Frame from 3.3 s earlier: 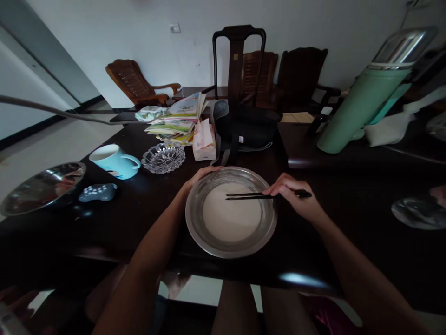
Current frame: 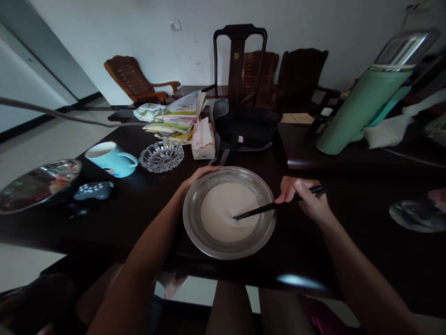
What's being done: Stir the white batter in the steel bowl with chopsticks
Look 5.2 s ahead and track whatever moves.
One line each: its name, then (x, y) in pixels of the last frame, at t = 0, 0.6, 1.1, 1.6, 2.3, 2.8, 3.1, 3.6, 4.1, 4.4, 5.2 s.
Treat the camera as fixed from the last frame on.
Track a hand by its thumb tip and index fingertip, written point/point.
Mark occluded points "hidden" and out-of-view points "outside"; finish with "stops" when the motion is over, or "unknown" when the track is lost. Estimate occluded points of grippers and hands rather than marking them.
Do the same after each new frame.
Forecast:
pair of black chopsticks: (279, 204) (276, 204) (288, 201) (286, 195) (283, 196) (277, 194) (273, 206) (282, 204) (288, 198) (258, 205) (289, 196)
right hand: (295, 182)/(287, 203) (289, 185)/(281, 204) (304, 177)/(295, 200) (301, 177)/(290, 196) (298, 178)/(288, 198) (286, 183)/(278, 196) (285, 188)/(278, 205) (295, 181)/(286, 202) (300, 175)/(292, 196) (268, 199)/(262, 208) (303, 175)/(293, 196)

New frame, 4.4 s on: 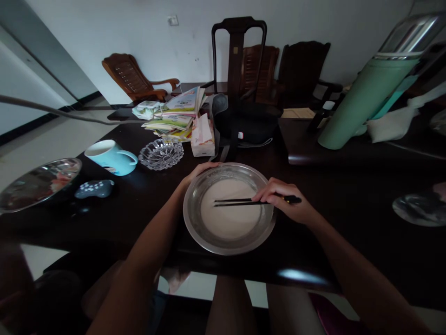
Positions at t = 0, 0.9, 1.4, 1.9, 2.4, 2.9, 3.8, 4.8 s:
pair of black chopsticks: (258, 201) (290, 191) (277, 190) (262, 195) (263, 205) (283, 199) (277, 191) (263, 204)
right hand: (268, 195)/(262, 203) (304, 169)/(294, 191) (286, 178)/(279, 192) (273, 187)/(268, 196) (277, 188)/(271, 202) (299, 176)/(290, 197) (284, 180)/(277, 193) (273, 193)/(268, 204)

